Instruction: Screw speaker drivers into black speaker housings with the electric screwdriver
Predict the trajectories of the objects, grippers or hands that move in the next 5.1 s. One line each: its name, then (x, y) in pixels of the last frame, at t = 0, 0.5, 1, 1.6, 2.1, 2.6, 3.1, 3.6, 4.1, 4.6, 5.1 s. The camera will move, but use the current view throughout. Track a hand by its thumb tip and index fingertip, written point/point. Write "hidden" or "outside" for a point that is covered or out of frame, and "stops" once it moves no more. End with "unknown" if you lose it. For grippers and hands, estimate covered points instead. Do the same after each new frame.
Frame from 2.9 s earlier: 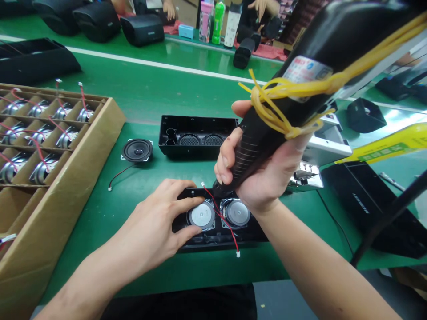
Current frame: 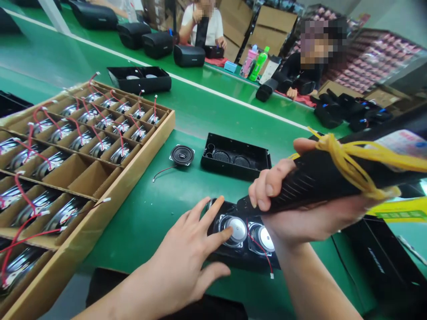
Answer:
black electric screwdriver with yellow bands: (337, 176) (309, 177) (290, 178) (282, 184) (276, 186) (286, 183) (304, 179) outside outside outside hidden
left hand: (216, 255)/(233, 233) (231, 240)/(221, 197) (231, 238)/(220, 215) (229, 238)/(218, 216) (230, 238)/(218, 215) (228, 236)/(218, 215) (225, 236)/(218, 214) (254, 240)/(267, 219) (253, 252)/(273, 241) (257, 259)/(272, 238) (248, 258)/(268, 241)
right hand: (419, 167)/(301, 143) (366, 187)/(285, 150) (348, 169)/(273, 149) (342, 177)/(267, 154) (341, 185)/(264, 158) (324, 205)/(254, 171) (343, 196)/(264, 162) unknown

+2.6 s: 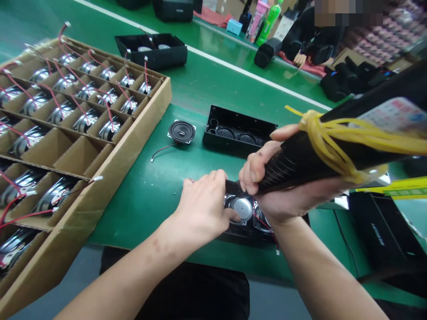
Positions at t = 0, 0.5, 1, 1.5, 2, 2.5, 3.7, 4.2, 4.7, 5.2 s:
black electric screwdriver with yellow bands: (330, 145) (364, 135) outside outside outside hidden outside outside outside outside
left hand: (234, 214)/(224, 194) (231, 214)/(224, 193) (264, 218)/(279, 197) (259, 228)/(281, 218) (263, 235)/(279, 216) (254, 235)/(275, 218) (261, 243)/(276, 216) (287, 254)/(280, 231) (262, 217)/(281, 226) (259, 241)/(278, 220)

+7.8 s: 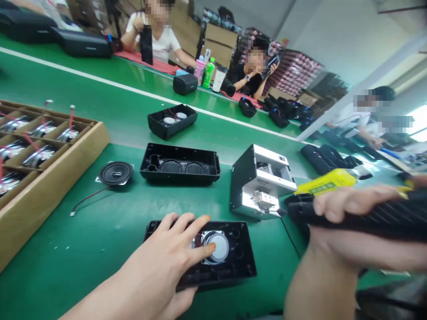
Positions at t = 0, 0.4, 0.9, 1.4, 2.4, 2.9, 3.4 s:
black electric screwdriver with yellow bands: (380, 216) (380, 188) (345, 222) (288, 279) (258, 286) (257, 280) (396, 204)
left hand: (196, 281)/(216, 250) (194, 281)/(216, 251) (176, 276)/(206, 243) (182, 286)/(200, 247) (184, 287)/(198, 248) (184, 288)/(198, 250) (173, 271)/(201, 245)
right hand: (409, 201)/(345, 190) outside/(347, 168) unknown

